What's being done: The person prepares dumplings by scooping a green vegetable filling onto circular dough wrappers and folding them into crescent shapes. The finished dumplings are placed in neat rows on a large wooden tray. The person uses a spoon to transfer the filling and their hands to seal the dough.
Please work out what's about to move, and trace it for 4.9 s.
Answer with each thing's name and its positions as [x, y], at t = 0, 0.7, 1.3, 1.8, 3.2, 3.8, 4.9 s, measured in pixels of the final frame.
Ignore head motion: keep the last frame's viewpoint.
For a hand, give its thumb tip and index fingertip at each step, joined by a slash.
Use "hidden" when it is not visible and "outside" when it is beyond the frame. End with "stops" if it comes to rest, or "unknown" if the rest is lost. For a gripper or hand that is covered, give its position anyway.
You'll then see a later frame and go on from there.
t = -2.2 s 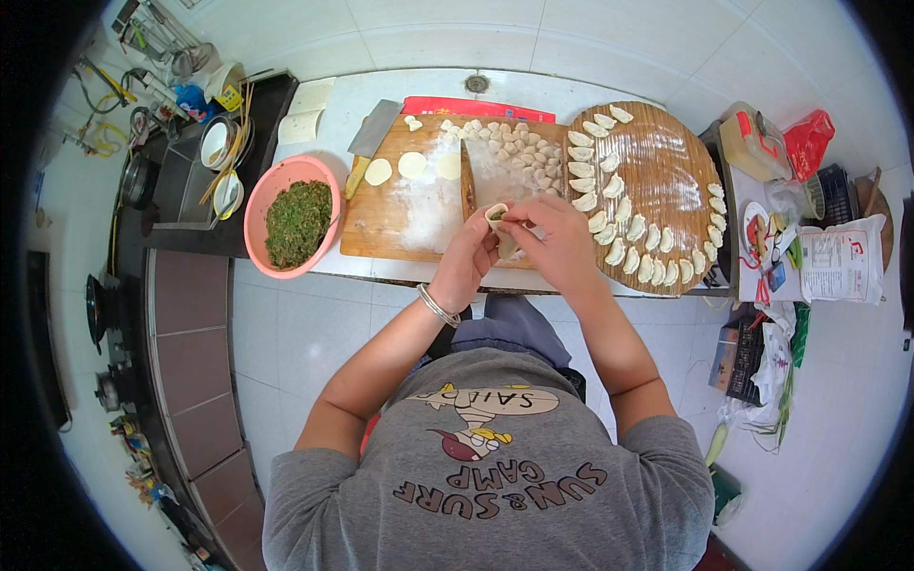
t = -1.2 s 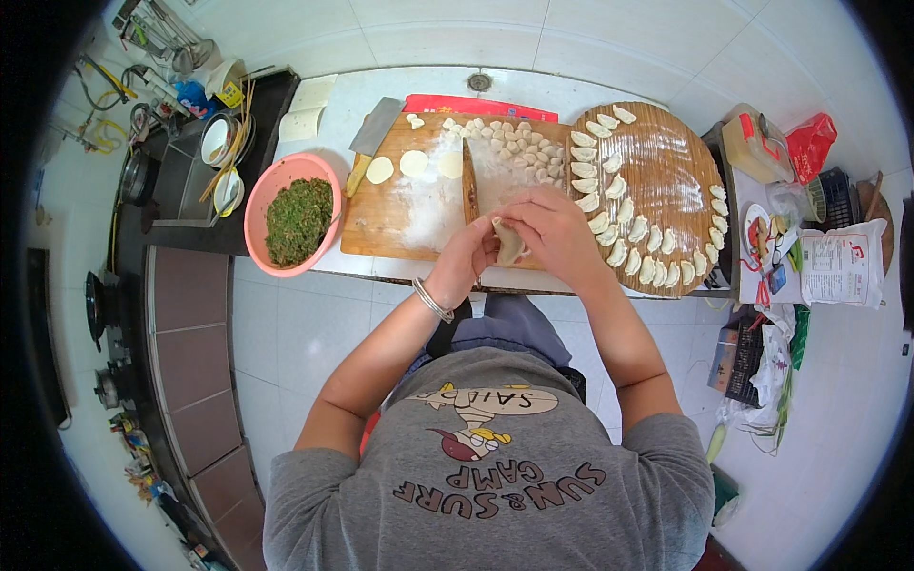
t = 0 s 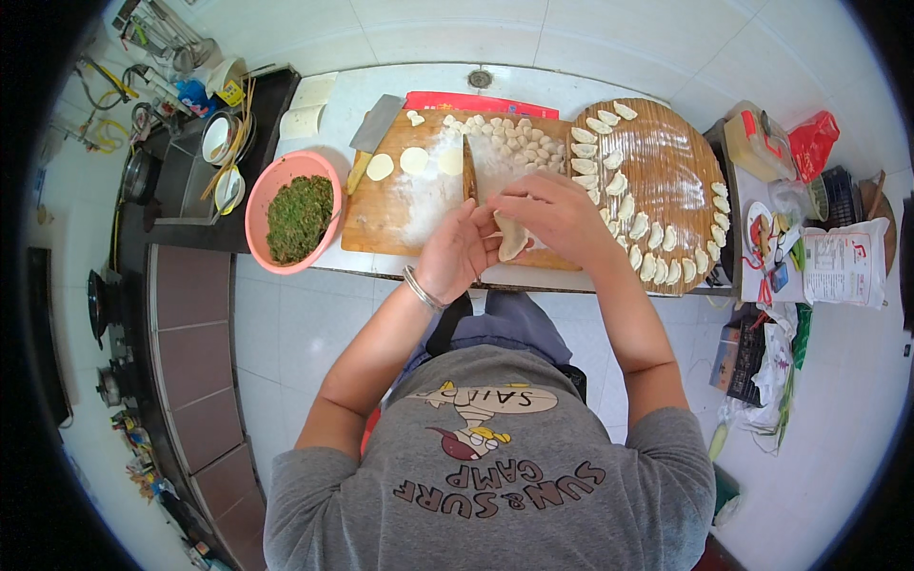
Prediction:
pleated crescent dumpling: [510, 237] [507, 225] [493, 202] [500, 209] [513, 228] [514, 231] [514, 238]
left hand: [467, 198]/[520, 210] [458, 193]/[508, 193] [440, 189]/[495, 179] [451, 196]/[501, 184] [483, 208]/[520, 203] [487, 206]/[527, 208] [498, 207]/[530, 208]
right hand: [518, 219]/[507, 205] [516, 201]/[518, 195] [513, 230]/[519, 227] [524, 235]/[529, 228] [539, 237]/[535, 228] stops

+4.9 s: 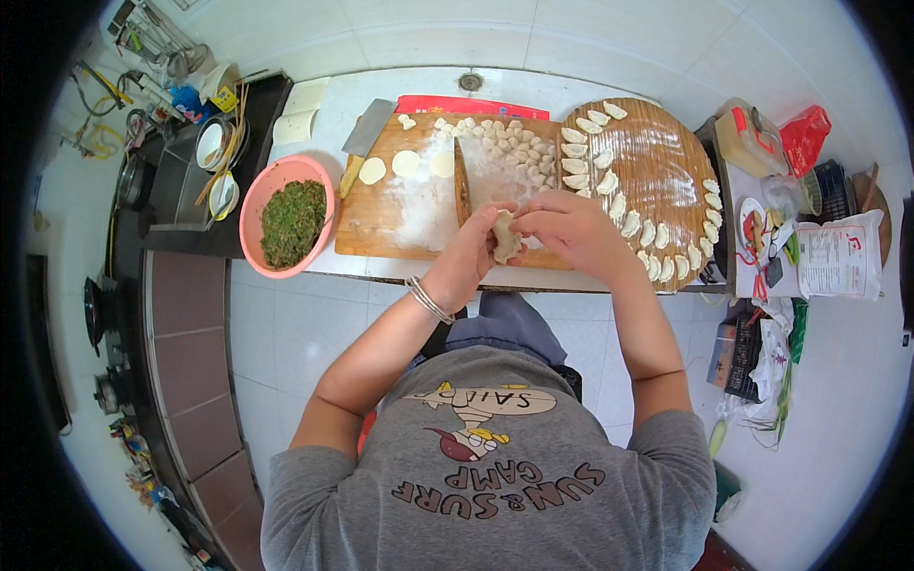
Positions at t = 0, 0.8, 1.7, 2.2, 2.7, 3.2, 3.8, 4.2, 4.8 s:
pleated crescent dumpling: [504, 237] [517, 243] [555, 241] [571, 237] [582, 223] [605, 147] [609, 140] stops
left hand: [488, 206]/[520, 207] [502, 209]/[536, 212] [541, 201]/[570, 223] [557, 206]/[582, 225] [583, 200]/[593, 214] [603, 170]/[593, 156] [609, 172]/[604, 160] [675, 233]/[674, 220] [760, 273]/[760, 261]
right hand: [531, 235]/[528, 226] [538, 233]/[539, 224] [574, 235]/[574, 223] [581, 235]/[575, 219] [578, 214]/[581, 206] [608, 138]/[608, 140] [622, 139]/[627, 139] [728, 246]/[730, 250] [758, 269]/[768, 277]

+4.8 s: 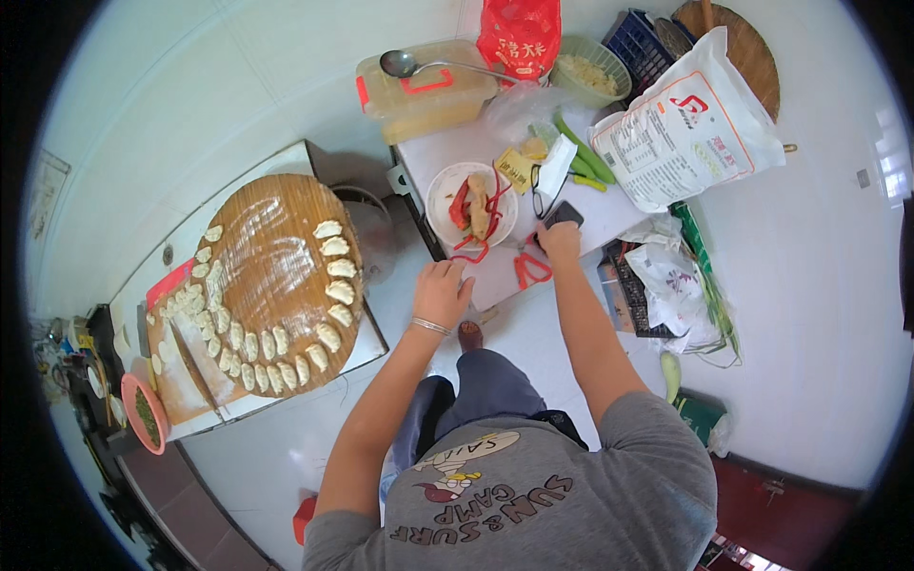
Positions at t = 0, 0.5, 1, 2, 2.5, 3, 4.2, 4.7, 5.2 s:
round dough wrapper for a dumpling: [164, 351] [164, 351] [164, 351] [164, 351] [164, 351] [164, 351] [181, 342] [157, 390] [163, 462]
black smartphone: [563, 220] [569, 228] [690, 230] [694, 185] hidden hidden hidden hidden hidden
left hand: [470, 282]/[463, 264] [528, 257]/[524, 240] [643, 250]/[642, 237] [641, 241]/[634, 229] [461, 342]/[442, 331] [307, 412]/[287, 405] [180, 336]/[179, 331] [165, 390]/[163, 385] [168, 464]/[168, 452]
right hand: [539, 230]/[567, 229] [551, 236]/[585, 236] [674, 240]/[691, 242] [680, 183]/[690, 182] [579, 233]/[590, 218] [319, 354]/[314, 339] [198, 388]/[197, 378] [186, 399]/[188, 392] [159, 422]/[159, 419]

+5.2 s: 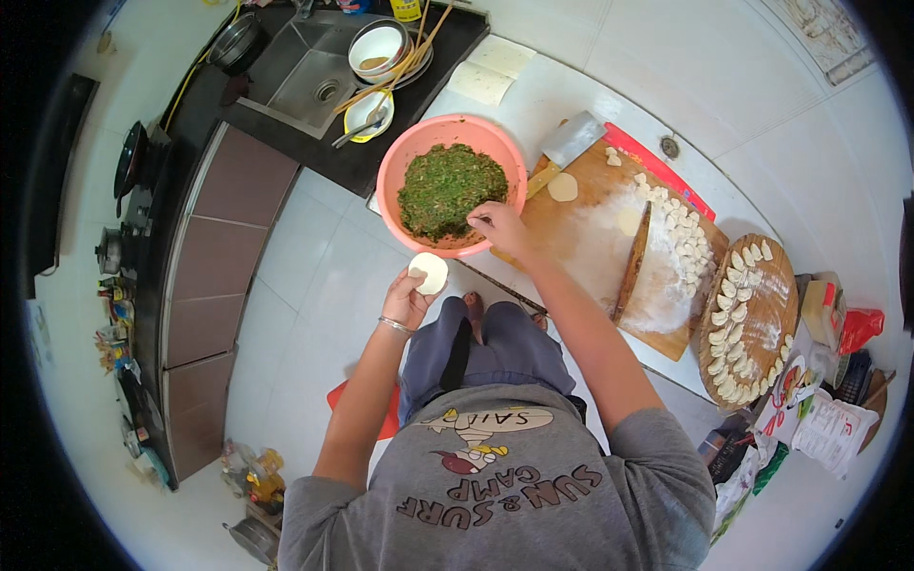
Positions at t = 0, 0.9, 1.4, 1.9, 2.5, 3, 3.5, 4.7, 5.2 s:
round dough wrapper for a dumpling: [427, 273] [421, 249] [427, 236] [465, 219] [453, 225] [451, 220] [569, 254] [719, 336] [719, 339]
metal spoon: [468, 224] [472, 238] [506, 201] [511, 214] [517, 215] [503, 223] [522, 210] stops
left hand: [421, 276]/[427, 258] [414, 249]/[423, 233] [408, 225]/[427, 216] [431, 196]/[472, 196] [429, 202]/[458, 199] [423, 198]/[459, 200] [540, 215]/[577, 230] [718, 298]/[729, 317] [720, 302]/[733, 323]
right hand: [474, 224]/[475, 220] [489, 239]/[486, 237] [530, 193]/[520, 198] [547, 219]/[534, 216] [557, 215]/[545, 211] [519, 224]/[517, 220] [608, 277]/[618, 245] [734, 361]/[746, 336] [725, 374]/[739, 350]

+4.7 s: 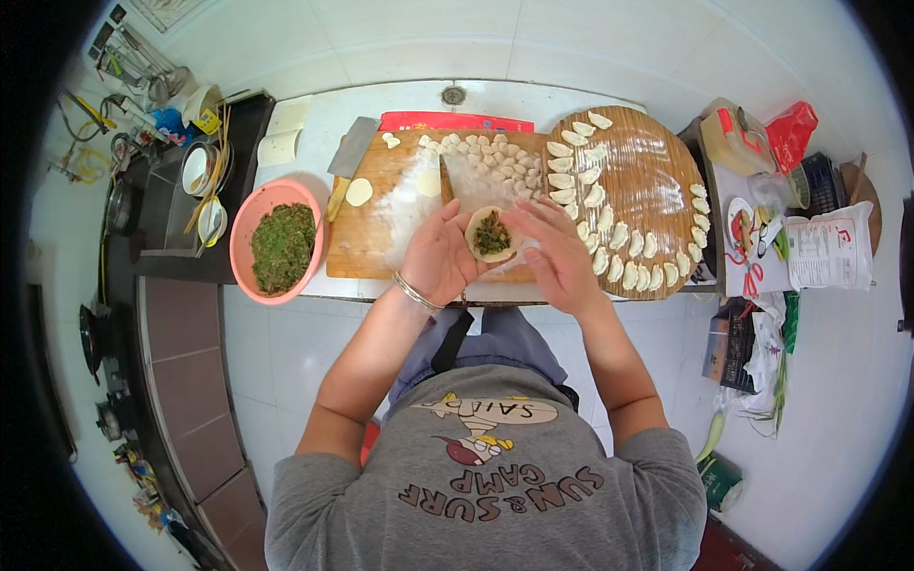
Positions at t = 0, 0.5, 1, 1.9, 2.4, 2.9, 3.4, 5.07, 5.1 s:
round dough wrapper for a dumpling: [493, 234] [489, 238] [489, 247] [495, 252] [488, 255] [483, 257] [494, 245] [499, 256] [499, 256]
left hand: [453, 200]/[504, 209] [452, 203]/[504, 211] [453, 211]/[505, 218] [455, 214]/[509, 228] [486, 227]/[508, 234] [476, 220]/[505, 233] [454, 213]/[501, 224] [483, 223]/[515, 236] [483, 223]/[515, 236]
right hand: [528, 250]/[512, 216] [510, 270]/[496, 236] [504, 284]/[492, 258] [516, 282]/[512, 267] [511, 266]/[511, 253] [506, 257]/[511, 249] [533, 251]/[537, 235] [524, 257]/[524, 244] [524, 256]/[525, 244]

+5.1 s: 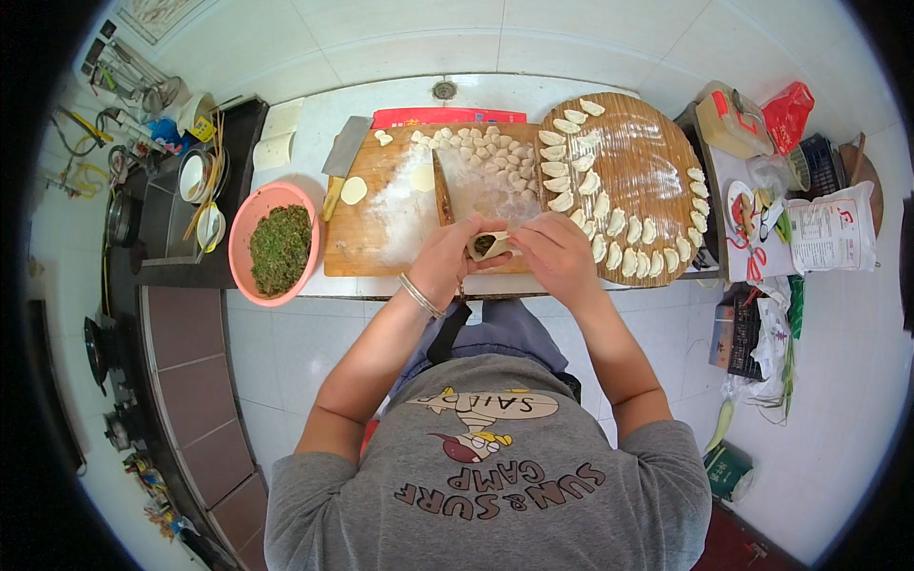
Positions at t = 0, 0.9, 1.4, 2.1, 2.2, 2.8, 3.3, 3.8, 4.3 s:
round dough wrapper for a dumpling: [490, 246] [501, 241] [507, 248] [508, 257] [509, 257] [508, 264] [509, 263] [492, 227] [509, 226]
left hand: [472, 213]/[506, 225] [469, 210]/[516, 219] [483, 219]/[519, 223] [482, 219]/[526, 236] [482, 218]/[525, 236] [482, 217]/[523, 239] [475, 210]/[523, 241] [442, 194]/[506, 204] [459, 199]/[515, 199]
right hand: [515, 245]/[515, 232] [514, 244]/[514, 228] [518, 245]/[519, 233] [517, 247]/[516, 229] [516, 248]/[513, 233] [515, 248]/[512, 238] [510, 249]/[507, 238] [527, 249]/[521, 232] [528, 238]/[534, 230]

